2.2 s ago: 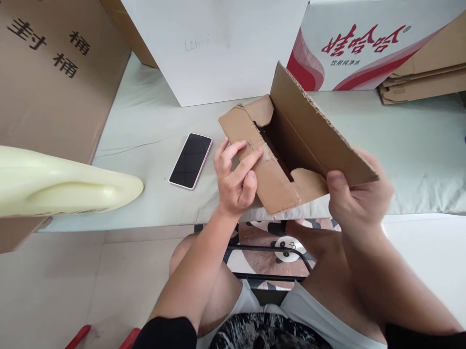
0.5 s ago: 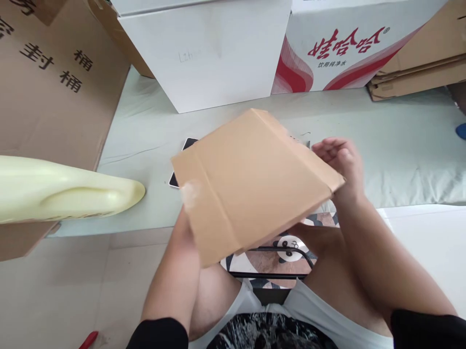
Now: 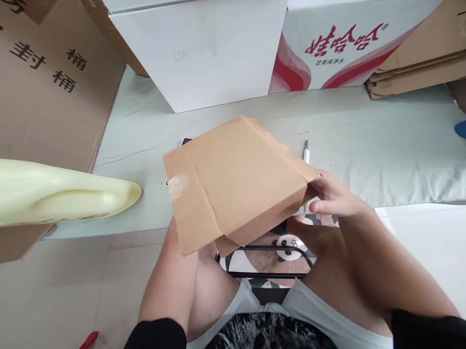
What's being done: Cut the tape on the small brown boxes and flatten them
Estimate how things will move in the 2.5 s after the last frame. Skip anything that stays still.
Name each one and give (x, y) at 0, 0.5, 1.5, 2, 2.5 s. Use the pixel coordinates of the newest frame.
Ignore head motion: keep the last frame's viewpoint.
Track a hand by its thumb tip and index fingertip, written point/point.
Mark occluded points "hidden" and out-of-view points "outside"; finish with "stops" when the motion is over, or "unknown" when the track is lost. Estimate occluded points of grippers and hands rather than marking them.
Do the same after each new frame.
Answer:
small brown cardboard box: (239, 182) (249, 163) (287, 128) (305, 123) (301, 153)
right hand: (305, 207)/(289, 179) (306, 157)/(328, 129) (324, 138)/(319, 140) (333, 146)/(333, 141) (363, 129)/(331, 132)

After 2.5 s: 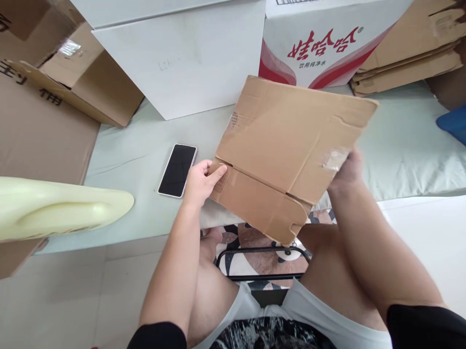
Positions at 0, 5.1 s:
right hand: (344, 129)/(316, 133) (285, 174)/(279, 157)

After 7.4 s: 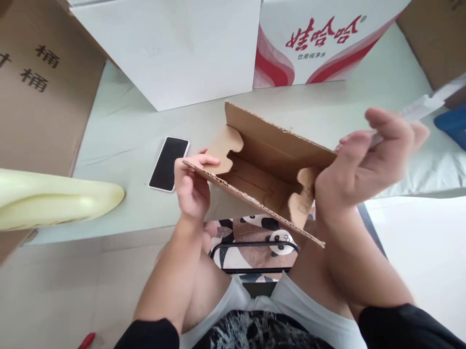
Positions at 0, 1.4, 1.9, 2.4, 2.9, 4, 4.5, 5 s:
small brown cardboard box: (264, 173) hidden (252, 143) (240, 149) (254, 167) (246, 166) stops
white utility knife: (411, 114) (289, 151) (305, 151) (316, 186) (383, 136) (318, 196) (309, 196) (306, 197)
right hand: (300, 149)/(298, 128) (325, 155)/(275, 131) (338, 164)/(286, 136) (312, 185)/(284, 162) (350, 147)/(352, 111) (273, 175)/(271, 172) (269, 174)/(268, 170) (268, 173)/(267, 171)

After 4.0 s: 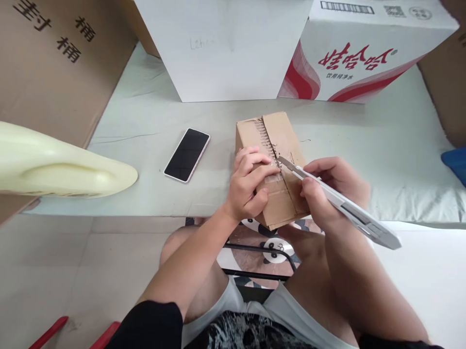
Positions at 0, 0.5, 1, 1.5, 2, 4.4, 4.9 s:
small brown cardboard box: (273, 167) (271, 164) (275, 165) (273, 163) (273, 164) (278, 168) (262, 157)
white utility knife: (346, 206) (337, 204) (333, 204) (327, 203) (331, 206) hidden (428, 188)
left hand: (268, 189)/(277, 173) (268, 187)/(278, 173) (269, 188)/(278, 172) (266, 188)/(277, 172) (267, 188)/(277, 173) (256, 188)/(271, 172) (240, 177)/(250, 156)

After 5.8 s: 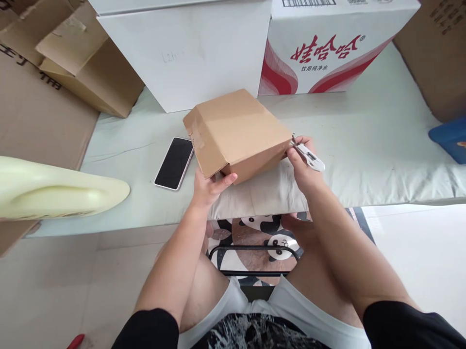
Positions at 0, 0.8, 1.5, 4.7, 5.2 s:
small brown cardboard box: (239, 136) (241, 136) (242, 136) (250, 188) (247, 145)
white utility knife: (309, 156) (300, 157) (299, 158) (324, 156) (368, 155)
left hand: (236, 176)/(225, 155) (236, 180)/(226, 159) (237, 179)/(227, 160) (205, 150)/(216, 160) (187, 150)/(192, 151)
right hand: (289, 149)/(294, 145) (277, 157)/(287, 147) (277, 159)/(286, 145) (297, 148)/(299, 149) (344, 134)/(338, 146)

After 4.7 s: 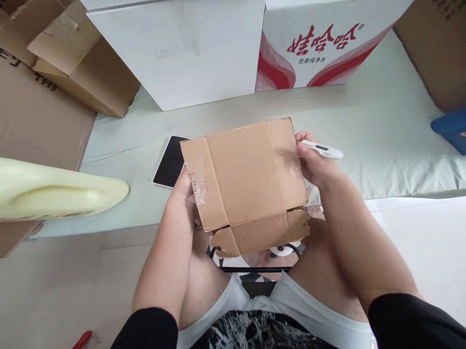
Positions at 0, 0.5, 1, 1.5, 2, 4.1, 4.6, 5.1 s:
small brown cardboard box: (248, 184) (243, 141) (279, 144) outside (381, 69) stops
small brown cardboard box: (87, 60) (87, 60) (87, 60) (87, 60) (87, 60) (229, 177) (250, 188) (239, 192)
white utility knife: (322, 149) (367, 147) (389, 203) outside (417, 129) (323, 195) stops
left hand: (201, 147)/(213, 157) (183, 147)/(189, 149) (200, 153)/(210, 143) (225, 158)/(229, 165) (223, 157)/(227, 163) unknown
right hand: (294, 142)/(296, 144) (342, 126)/(336, 140) (355, 172)/(355, 181) outside (383, 117)/(377, 121) (305, 191)/(278, 167) unknown

